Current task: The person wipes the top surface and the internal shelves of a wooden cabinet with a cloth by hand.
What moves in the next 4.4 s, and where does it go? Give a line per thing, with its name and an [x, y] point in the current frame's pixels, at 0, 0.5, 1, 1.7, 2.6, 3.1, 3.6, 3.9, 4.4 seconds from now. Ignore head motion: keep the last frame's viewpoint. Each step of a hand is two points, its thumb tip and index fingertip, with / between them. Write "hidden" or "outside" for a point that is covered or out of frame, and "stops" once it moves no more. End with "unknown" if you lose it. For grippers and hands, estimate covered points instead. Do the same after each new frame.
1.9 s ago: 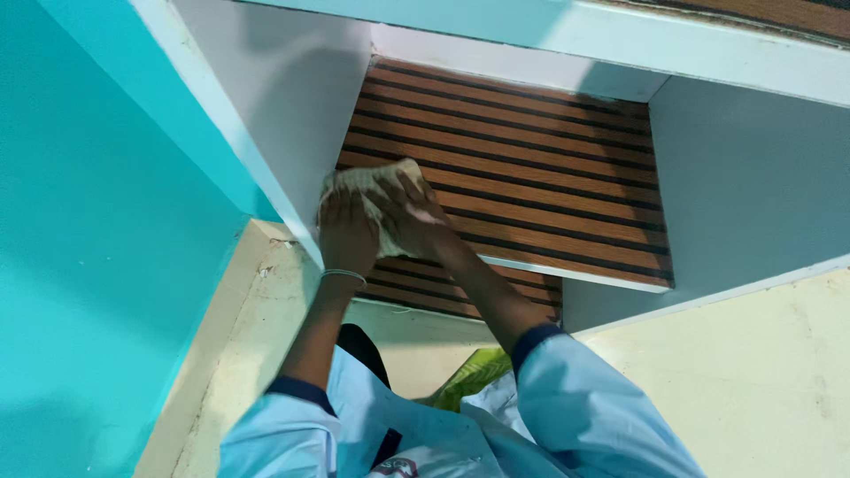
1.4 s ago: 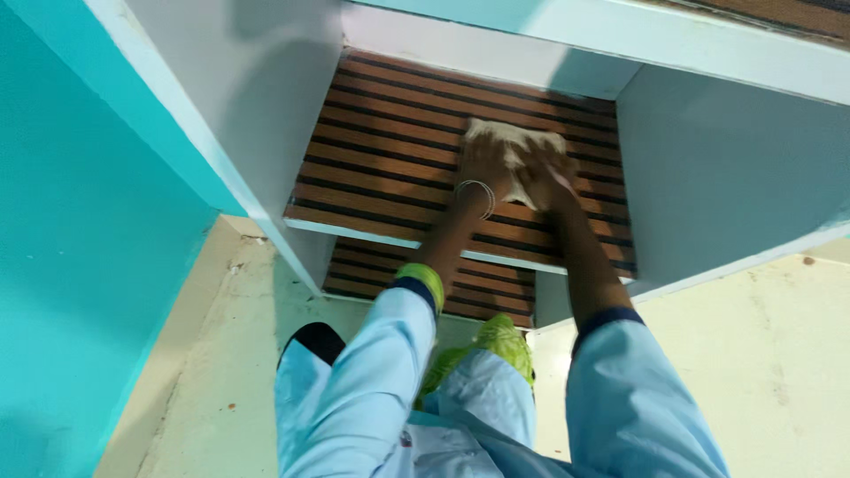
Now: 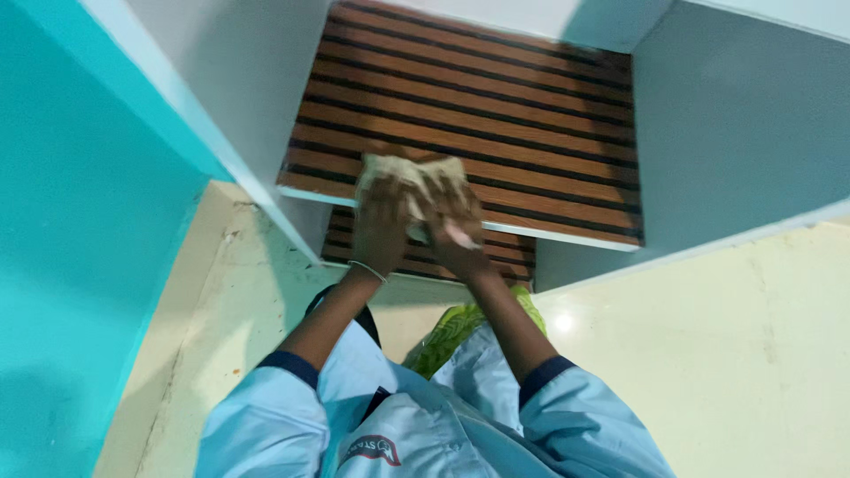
beige checked cleaning cloth: [414, 193] [602, 221] [435, 216] [335, 252] outside outside outside outside outside
left hand: [402, 211]/[398, 185] [591, 247]/[593, 218] [445, 239]/[404, 193] [328, 241]/[331, 242] outside outside outside outside outside
right hand: [421, 214]/[419, 188] [606, 251]/[602, 222] [470, 243]/[456, 211] [382, 223]/[371, 181] outside outside outside outside outside

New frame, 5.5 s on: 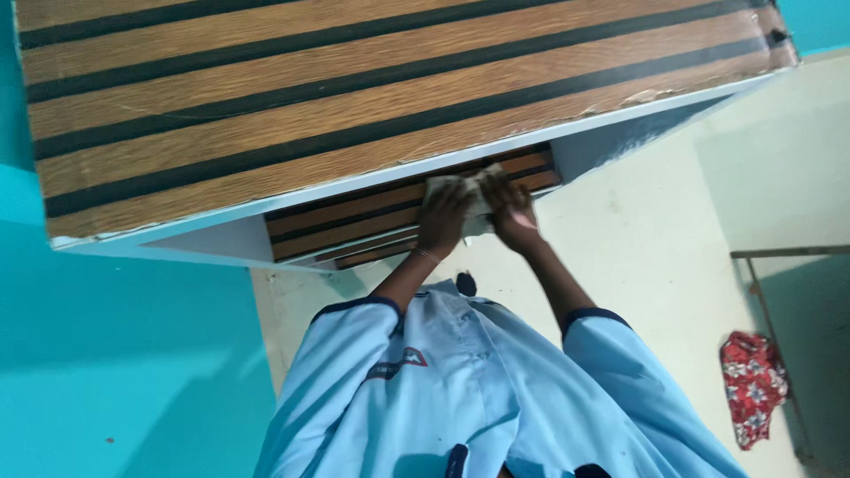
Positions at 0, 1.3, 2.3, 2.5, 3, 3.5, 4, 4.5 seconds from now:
beige checked cleaning cloth: [470, 200] [349, 207] [461, 197] [484, 213] [507, 167] [520, 246] [486, 239] [98, 134]
left hand: [463, 212]/[472, 196] [345, 219]/[338, 197] [457, 207]/[452, 186] [478, 227]/[481, 205] [494, 165]/[489, 160] [506, 242]/[506, 234] [458, 296]/[436, 229] [90, 169]/outside
right hand: [493, 213]/[484, 185] [361, 204]/[348, 171] [473, 198]/[462, 167] [501, 219]/[493, 188] [518, 160]/[511, 139] [552, 246]/[531, 228] [563, 253]/[562, 218] [265, 176]/[162, 34]

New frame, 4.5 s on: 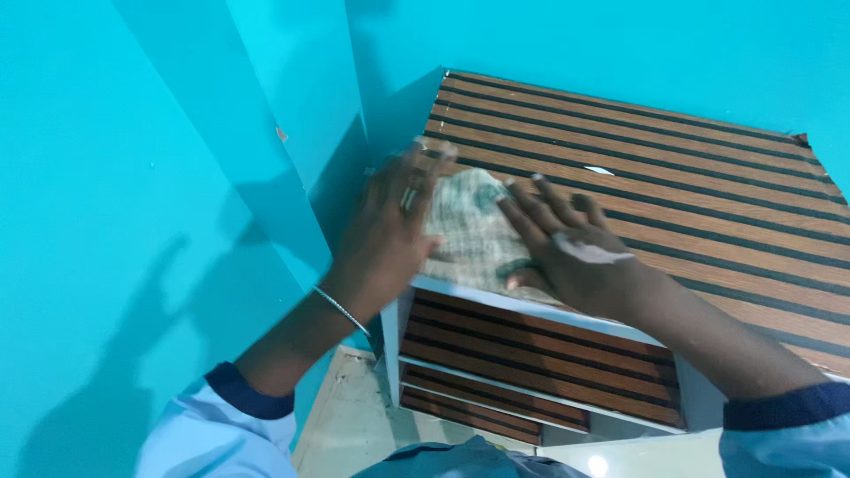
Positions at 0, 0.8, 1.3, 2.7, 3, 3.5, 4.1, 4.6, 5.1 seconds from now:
beige checked cleaning cloth: [460, 228] [439, 193] [476, 176] [735, 203] [817, 301] [786, 252] [712, 147] [549, 112] [464, 152]
left hand: [449, 241]/[444, 146] [439, 211]/[437, 165] [477, 196]/[476, 154] [749, 228]/[732, 178] [813, 349]/[811, 280] [790, 291]/[767, 226] [726, 165]/[704, 129] [559, 127]/[541, 96] [467, 179]/[455, 137]
right hand: [505, 283]/[501, 201] [452, 226]/[450, 181] [490, 204]/[483, 162] [759, 236]/[742, 192] outside/[834, 284] [826, 293]/[801, 236] [732, 160]/[712, 137] [568, 122]/[553, 101] [487, 171]/[468, 139]

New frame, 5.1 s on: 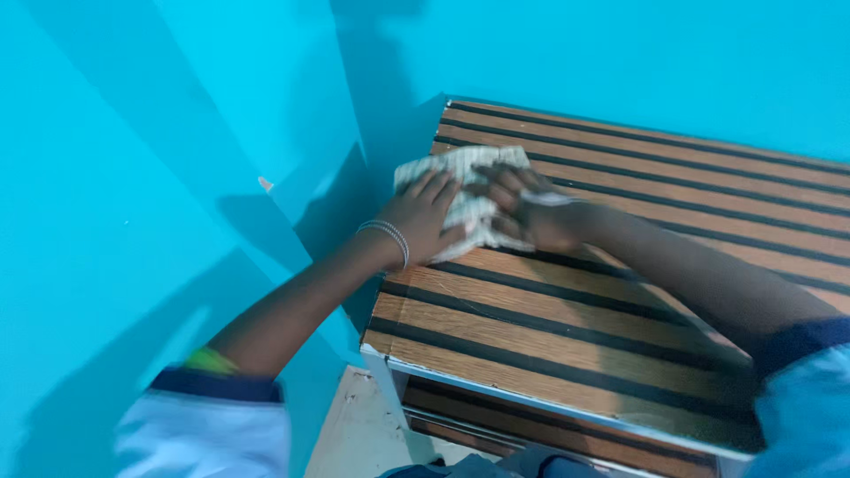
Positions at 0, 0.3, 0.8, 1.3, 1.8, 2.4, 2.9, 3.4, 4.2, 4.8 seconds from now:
beige checked cleaning cloth: [462, 199] [486, 320] [593, 200] [649, 352] [807, 245] outside [706, 346] [487, 319] [432, 309] [652, 395]
left hand: [466, 229]/[454, 178] [479, 369]/[476, 286] [595, 219]/[594, 175] [645, 404]/[643, 319] [806, 276]/[801, 220] outside [696, 400]/[682, 306] [493, 382]/[477, 287] [414, 389]/[425, 297] [627, 432]/[657, 404]
right hand: [488, 225]/[466, 186] [516, 371]/[494, 299] [611, 224]/[600, 185] [690, 416]/[668, 337] [839, 284]/[816, 233] outside [781, 451]/[722, 334] [550, 402]/[496, 303] [467, 401]/[440, 307] [694, 450]/[673, 416]

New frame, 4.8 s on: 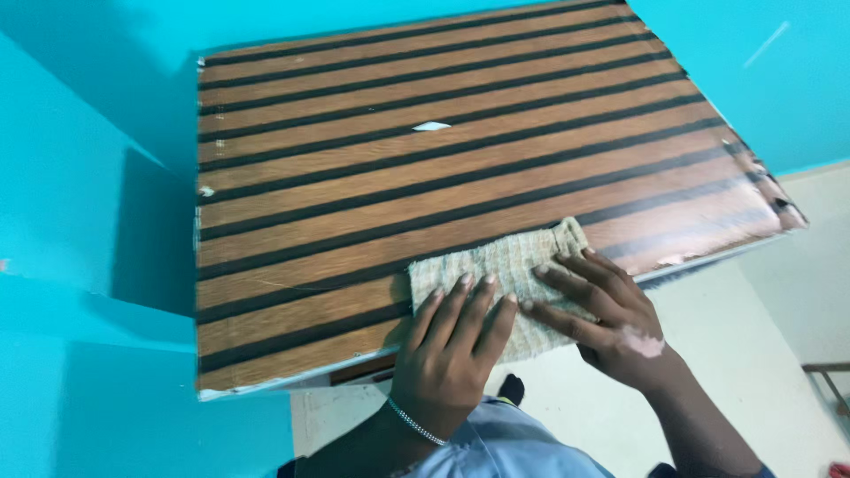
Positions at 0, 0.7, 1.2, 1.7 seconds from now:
beige checked cleaning cloth: [505, 291] [736, 249] [815, 386] [811, 362]
left hand: [495, 334]/[508, 299] [739, 286]/[766, 254] [805, 373]/[811, 346] [822, 288]/[806, 313]
right hand: [551, 316]/[524, 301] [740, 265]/[737, 259] outside outside

